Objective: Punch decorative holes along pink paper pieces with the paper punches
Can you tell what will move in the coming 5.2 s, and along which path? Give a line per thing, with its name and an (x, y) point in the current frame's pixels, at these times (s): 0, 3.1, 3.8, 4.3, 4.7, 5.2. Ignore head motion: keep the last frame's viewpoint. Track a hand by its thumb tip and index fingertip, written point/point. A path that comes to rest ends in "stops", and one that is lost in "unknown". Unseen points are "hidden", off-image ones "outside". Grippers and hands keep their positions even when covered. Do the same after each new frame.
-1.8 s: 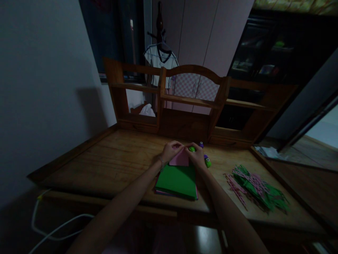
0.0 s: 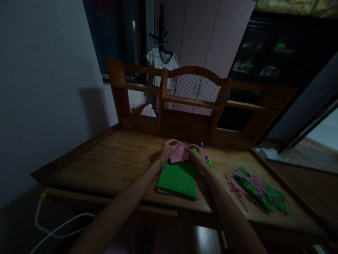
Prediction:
pink paper square: (180, 154) (176, 137) (178, 138) (177, 134) (181, 136) (182, 138)
green paper punch: (194, 150) (274, 132) (190, 146) (190, 145) (188, 146) (188, 147)
left hand: (181, 144)/(181, 143) (175, 140)/(175, 147) (179, 141)/(179, 141) stops
right hand: (187, 148)/(187, 149) (251, 127)/(245, 123) (184, 148)/(183, 141) (186, 145)/(184, 147) (182, 148)/(183, 148) (182, 149)/(183, 149)

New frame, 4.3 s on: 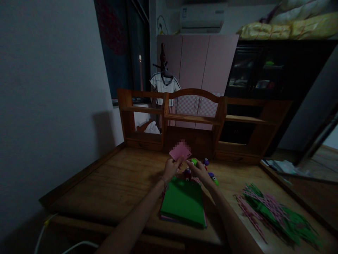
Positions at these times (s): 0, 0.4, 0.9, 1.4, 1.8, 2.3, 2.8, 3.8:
pink paper square: (180, 152) (184, 154) (185, 155) (185, 155) (185, 156) (185, 155) (186, 156) (187, 159)
left hand: (183, 158)/(181, 164) (183, 159)/(183, 158) (183, 159)/(184, 159) (183, 159)/(184, 160) (184, 160)/(184, 161) (186, 161)/(186, 162) (185, 162)/(186, 161) (188, 164)/(188, 164)

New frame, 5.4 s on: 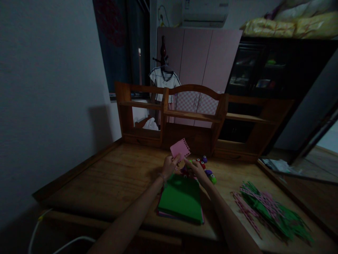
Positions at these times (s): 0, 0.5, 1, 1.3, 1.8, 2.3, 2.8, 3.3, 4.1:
green paper punch: (190, 162) (201, 158) (200, 160) (200, 162) hidden hidden hidden hidden hidden
purple paper punch: hidden (194, 164) (194, 164) (194, 164) hidden hidden hidden hidden (186, 166)
right hand: (187, 160)/(189, 168) (197, 156)/(202, 156) (197, 160)/(200, 157) (195, 162)/(200, 162) (193, 161)/(195, 161) (187, 167)/(187, 166) (188, 167)/(187, 164) (188, 167)/(188, 165) (184, 165)/(188, 167)

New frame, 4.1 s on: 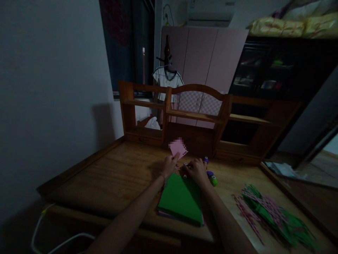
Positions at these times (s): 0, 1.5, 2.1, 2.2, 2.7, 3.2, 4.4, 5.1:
pink paper square: (178, 149) (181, 149) (182, 149) (182, 149) (181, 149) (180, 151) (186, 154) (187, 155)
purple paper punch: (187, 167) (188, 156) (188, 156) (188, 156) (188, 157) (189, 156) (188, 161) (189, 159)
left hand: (179, 154)/(179, 162) (181, 154)/(183, 156) (181, 155)/(182, 155) (181, 155)/(182, 155) (182, 155)/(184, 157) (183, 156)/(185, 160) (184, 157)/(185, 163) (185, 159)/(186, 161)
right hand: (185, 166)/(189, 167) (189, 160)/(189, 157) (188, 160)/(190, 158) (189, 160)/(190, 158) (189, 160)/(190, 158) (190, 159)/(190, 157) (186, 162)/(184, 160) (187, 161)/(187, 161)

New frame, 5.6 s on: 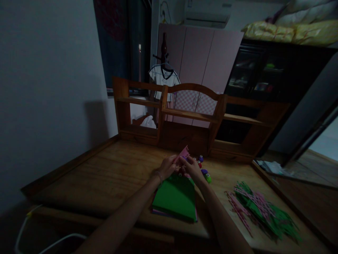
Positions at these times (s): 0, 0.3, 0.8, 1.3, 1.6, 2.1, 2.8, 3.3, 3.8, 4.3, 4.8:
left hand: (178, 161)/(180, 164) (179, 159)/(182, 162) (179, 160)/(180, 167) (179, 158)/(180, 164) (179, 156)/(178, 163) (180, 157)/(182, 156) stops

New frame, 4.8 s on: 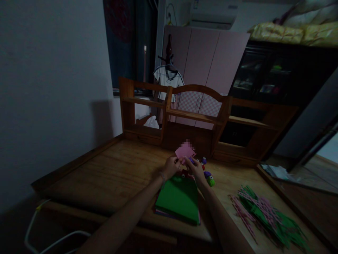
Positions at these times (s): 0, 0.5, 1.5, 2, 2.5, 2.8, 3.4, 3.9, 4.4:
pink paper square: (185, 152) (179, 148) (184, 152) (182, 152) (183, 152) (184, 153) (185, 153) stops
purple paper punch: (191, 160) (198, 161) (201, 160) (197, 161) (192, 163) (191, 163) stops
right hand: (187, 159)/(187, 164) (202, 154)/(196, 164) (206, 153)/(204, 166) unknown

